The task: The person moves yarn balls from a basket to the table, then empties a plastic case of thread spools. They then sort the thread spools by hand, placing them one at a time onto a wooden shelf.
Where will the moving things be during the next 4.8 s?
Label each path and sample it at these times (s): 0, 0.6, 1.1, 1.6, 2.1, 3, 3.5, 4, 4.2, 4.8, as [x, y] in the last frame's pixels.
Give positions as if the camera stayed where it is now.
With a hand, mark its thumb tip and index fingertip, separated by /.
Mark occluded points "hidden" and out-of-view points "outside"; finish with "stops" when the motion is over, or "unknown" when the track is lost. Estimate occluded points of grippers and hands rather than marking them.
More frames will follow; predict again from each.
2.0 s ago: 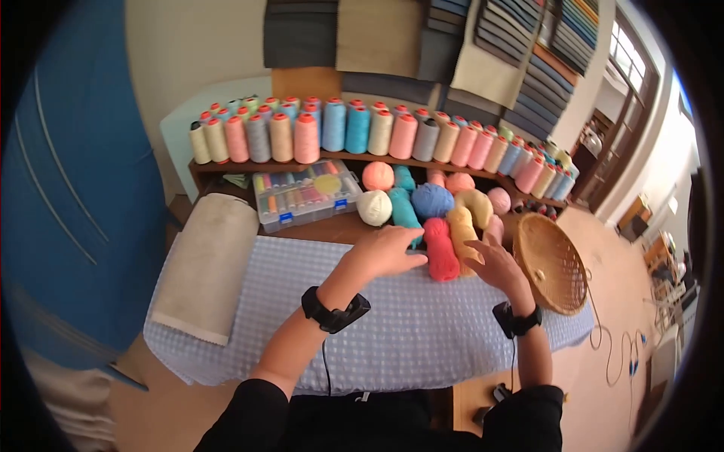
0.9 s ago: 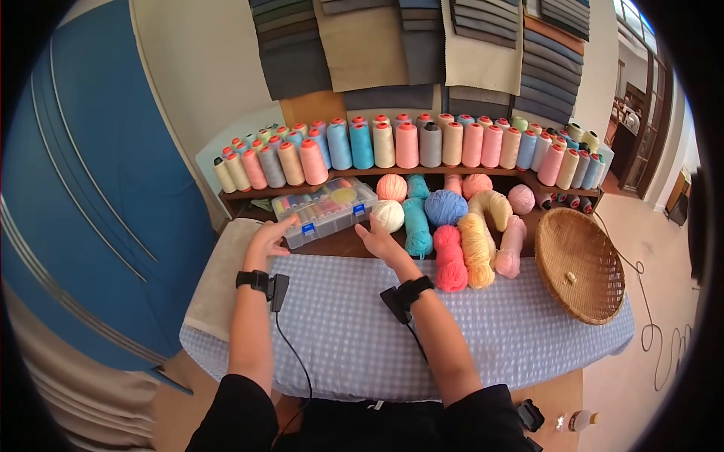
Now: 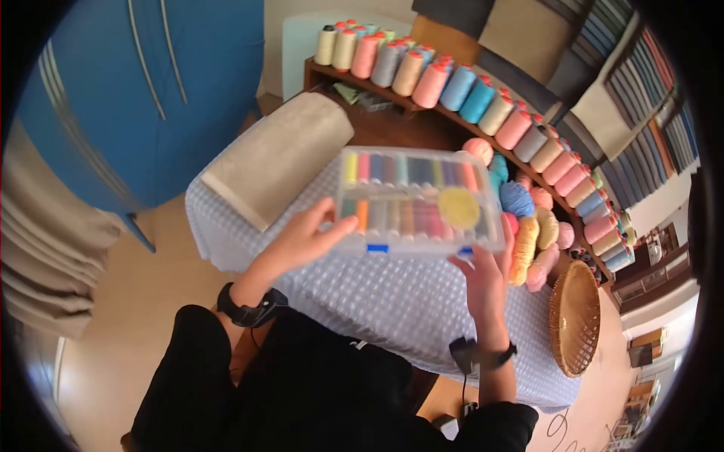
clear plastic case with blue latches: [416, 203] [407, 239] [414, 243] [441, 251] [438, 245] [417, 239] [417, 243] [409, 232] [400, 222] [386, 201]
round yellow needle holder: [458, 208] [450, 251] [443, 253] [456, 258] [454, 256] [446, 254] [446, 254] [449, 252] [480, 266] [470, 290]
small metal thread snips: hidden hidden hidden hidden hidden [394, 235] [394, 235] [388, 236] [379, 225] hidden
bunch of small colored thread spools: [407, 195] [407, 234] [406, 235] [431, 241] [426, 237] [410, 239] [410, 239] [407, 236] [401, 223] [389, 197]
small dark green thread spool: [347, 212] [354, 244] [351, 243] hidden hidden [353, 250] [353, 250] [352, 253] [349, 246] [349, 239]
left hand: [351, 215]/[339, 216] [273, 214]/[248, 167] [270, 213]/[256, 162] [368, 288]/[385, 237] [372, 282]/[378, 269] [362, 285]/[360, 253] [364, 207]/[357, 171] [383, 168]/[376, 177] [358, 157]/[358, 166] [330, 153]/[337, 158]
right hand: [476, 244]/[496, 213] [461, 289]/[478, 265] [459, 295]/[482, 272] [531, 355]/[548, 350] [509, 339]/[523, 327] [462, 298]/[478, 288] [501, 259]/[505, 238] [442, 264]/[461, 239] [464, 277]/[486, 256] [388, 233]/[377, 215]

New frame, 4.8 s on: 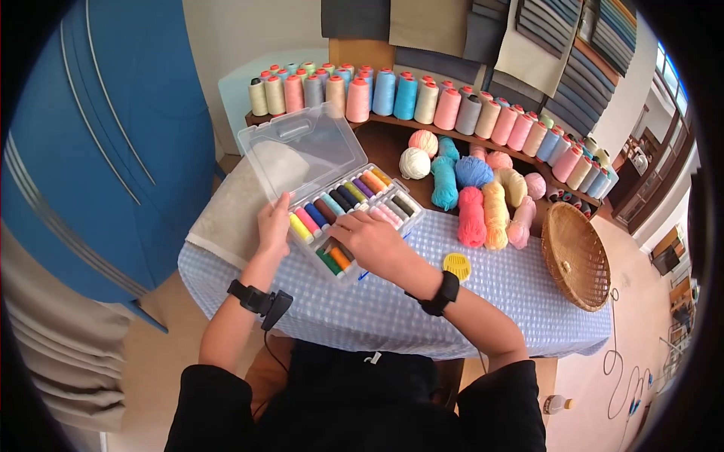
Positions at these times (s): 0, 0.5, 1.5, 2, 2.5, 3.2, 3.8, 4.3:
clear plastic case with blue latches: [348, 217] [345, 202] [413, 160] [335, 170] [345, 194] [362, 157] [367, 139] [367, 139]
bunch of small colored thread spools: [348, 212] [345, 201] [402, 225] [402, 234] stops
small dark green thread spool: [329, 262] [327, 245] [378, 262] stops
left hand: [285, 192]/[294, 194] [281, 167]/[290, 167] [380, 170]/[382, 158] [259, 148]/[255, 136] [276, 181]/[281, 170] [323, 152]/[315, 152] [345, 142]/[328, 109] [371, 96]/[349, 86]
right hand: [351, 243]/[337, 231] [434, 231]/[438, 220] [447, 173]/[444, 172] [410, 155]/[401, 159] [424, 159]/[403, 166] [395, 164]/[414, 165] [415, 178]/[413, 168] [452, 188]/[461, 174]

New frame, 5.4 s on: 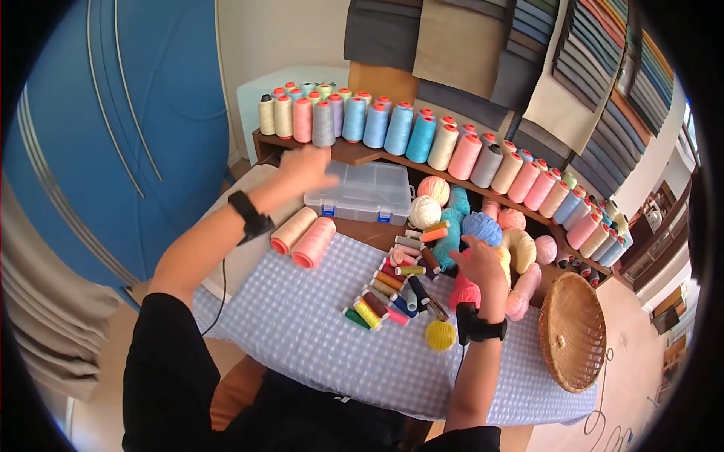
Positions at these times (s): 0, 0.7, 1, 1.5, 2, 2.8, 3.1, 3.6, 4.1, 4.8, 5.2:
pink thread cone: [302, 120] [304, 121] [329, 190] [346, 242] stops
grey thread cone with red core: [324, 124] [326, 127] [354, 186] [372, 249] stops
cream thread cone with black core: [267, 115] [267, 115] [267, 115] [267, 115] [267, 119] [258, 245] [267, 289] [280, 282] stops
cream thread cone with red core: [284, 116] [284, 116] [284, 116] [284, 116] [286, 118] [281, 255] [295, 302] [304, 296] stops
lavender thread cone: hidden hidden hidden hidden hidden [283, 105] [283, 105] [283, 105] [282, 109] [389, 273] [426, 260]
light blue thread cone: hidden hidden [297, 107] [297, 107] [297, 107] [297, 107] [297, 107] [297, 107] [295, 110] [372, 256] [390, 261]
left hand: [332, 182]/[319, 162] [336, 123]/[319, 104] [366, 174]/[352, 162] [380, 223]/[362, 208] [294, 111]/[275, 96] [297, 241]/[282, 230] [308, 299]/[294, 276] [296, 115]/[286, 94] [300, 106]/[291, 96] [389, 225]/[387, 227] [415, 232]/[408, 235]
right hand: [452, 253]/[464, 238] [451, 254]/[463, 239] [448, 256]/[460, 241] [448, 255]/[460, 241] [450, 255]/[462, 240] [449, 255]/[460, 241] [450, 256]/[460, 242] [453, 255]/[463, 241] [455, 254]/[464, 238] [399, 253]/[402, 229] [444, 260]/[459, 240]

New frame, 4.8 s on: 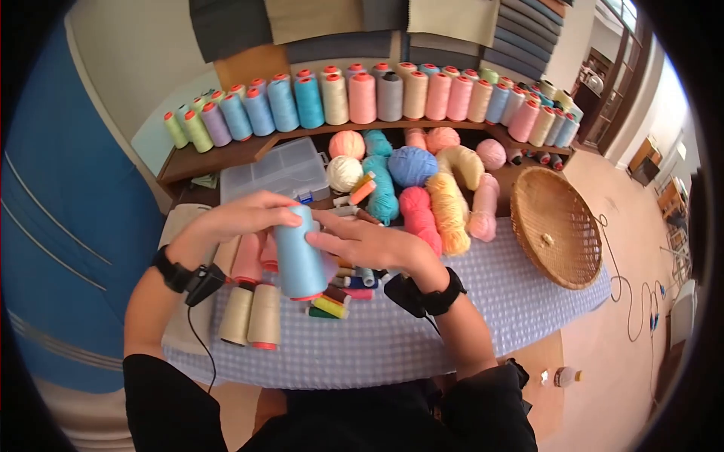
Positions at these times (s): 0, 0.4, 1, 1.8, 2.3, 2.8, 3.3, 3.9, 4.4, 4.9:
small dark green thread spool: [321, 313] [321, 313] [321, 313] [337, 387] [345, 355] [355, 309] stops
lavender thread cone: [325, 260] [360, 228] [354, 231] stops
light blue thread cone: [299, 253] [327, 244] [309, 283] stops
light green thread cone: [198, 132] [198, 132] [198, 132] [198, 132] [198, 132] [198, 132] [198, 131] [198, 170] [283, 237] [283, 237]
lavender thread cone: [216, 124] [216, 124] [216, 124] [216, 124] [216, 124] [216, 124] [216, 125] [214, 152] [326, 219] [326, 190]
left hand: [294, 218]/[298, 216] [331, 207]/[329, 211] [348, 317]/[361, 280] [325, 396]/[329, 383] [328, 380]/[335, 357] [327, 342]/[344, 322] [217, 122]/[194, 107] [206, 139]/[193, 144] [334, 192]/[317, 198] [268, 99]/[244, 84]
right hand: [315, 243]/[315, 212] [369, 226]/[380, 195] [548, 275]/[558, 266] [570, 278]/[581, 259] [563, 265]/[573, 250] [436, 309]/[435, 278] [435, 280]/[437, 251] [446, 282]/[449, 253] [427, 307]/[429, 278] [444, 292]/[445, 265]

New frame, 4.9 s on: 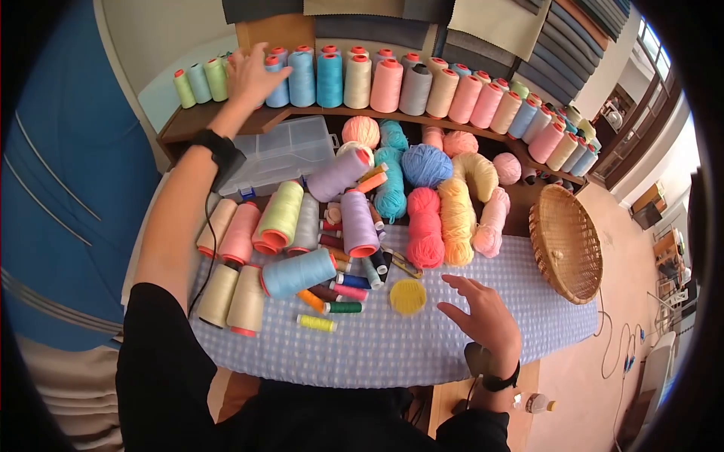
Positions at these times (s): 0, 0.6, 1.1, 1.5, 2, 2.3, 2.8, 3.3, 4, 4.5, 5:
light blue thread cone: [251, 86] [245, 95] [380, 193] [392, 221] [391, 232] stops
periwinkle blue thread cone: [276, 82] [267, 90] [408, 207] [483, 215] stops
sky blue thread cone: [301, 78] [301, 78] [301, 78] [301, 78] [303, 85] [296, 90] [395, 166] [372, 169] stops
turquoise thread cone: [329, 79] [329, 79] [329, 79] [329, 79] [329, 79] [321, 85] [424, 159] [410, 192] stops
cream thread cone with red core: [358, 82] [358, 82] [358, 82] [358, 82] [358, 82] [358, 82] [358, 82] [358, 82] [352, 92] [444, 147] [454, 147]
pink thread cone: [386, 86] [386, 86] [386, 86] [386, 86] [386, 86] [386, 86] [386, 86] [386, 86] [381, 84] [476, 153] [479, 184]
left hand: [288, 69]/[265, 49] [269, 86]/[249, 72] [399, 209]/[388, 172] [389, 193]/[391, 178] [340, 74]/[316, 55] [323, 82]/[300, 63] [426, 153]/[403, 144] [381, 141]/[359, 126] [392, 84]/[362, 68] [463, 145]/[446, 130] [439, 138]/[442, 125]
right hand: [441, 306]/[447, 277] [447, 316]/[454, 285] [392, 233]/[437, 171] [478, 216]/[496, 197] [485, 171]/[494, 154] [483, 176]/[494, 160] [416, 190]/[438, 138] [431, 197]/[440, 176] [480, 180]/[489, 158] [479, 179]/[497, 156] [485, 184]/[490, 184]

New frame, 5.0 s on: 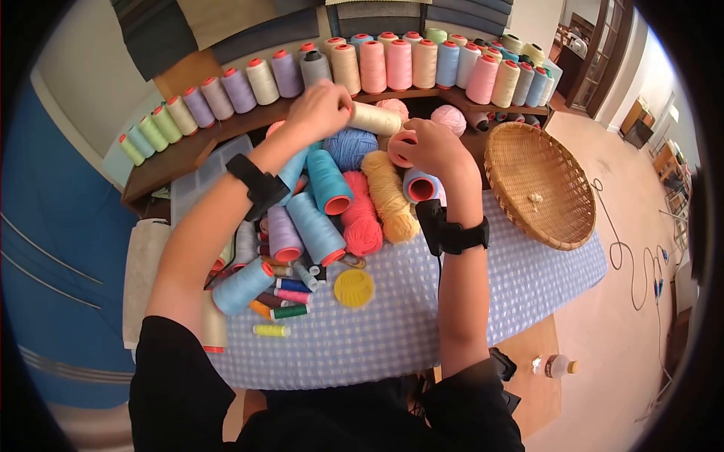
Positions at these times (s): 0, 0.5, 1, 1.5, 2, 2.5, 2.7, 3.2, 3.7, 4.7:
grey thread cone with black core: [316, 69] [321, 83] [327, 119] [255, 269] [257, 241] stops
beige thread cone: [346, 69] [345, 71] [359, 98] [383, 270] [397, 275] stops
light green thread cone: [132, 150] [132, 150] [132, 150] [132, 150] [132, 150] [130, 153] [137, 153] [124, 173] [144, 166] [230, 142]
pale mint thread cone with black core: [141, 142] [141, 142] [141, 142] [141, 142] [141, 142] [141, 142] [142, 142] [126, 161] [190, 201] [344, 172]
left hand: [343, 116]/[345, 102] [358, 61]/[330, 60] [348, 93]/[329, 83] [251, 252]/[251, 234] [220, 214]/[214, 196] [133, 142]/[117, 137] [137, 137]/[125, 128] [123, 161]/[116, 161] [179, 209]/[184, 175] [219, 183]/[223, 172]
right hand: [397, 147]/[409, 145] [407, 134]/[420, 116] [364, 136]/[378, 75] [382, 298]/[382, 256] [402, 307]/[394, 275] [444, 279]/[444, 254] [430, 261]/[431, 238] [411, 280]/[410, 251] [202, 244]/[175, 173] [363, 53]/[385, 40]

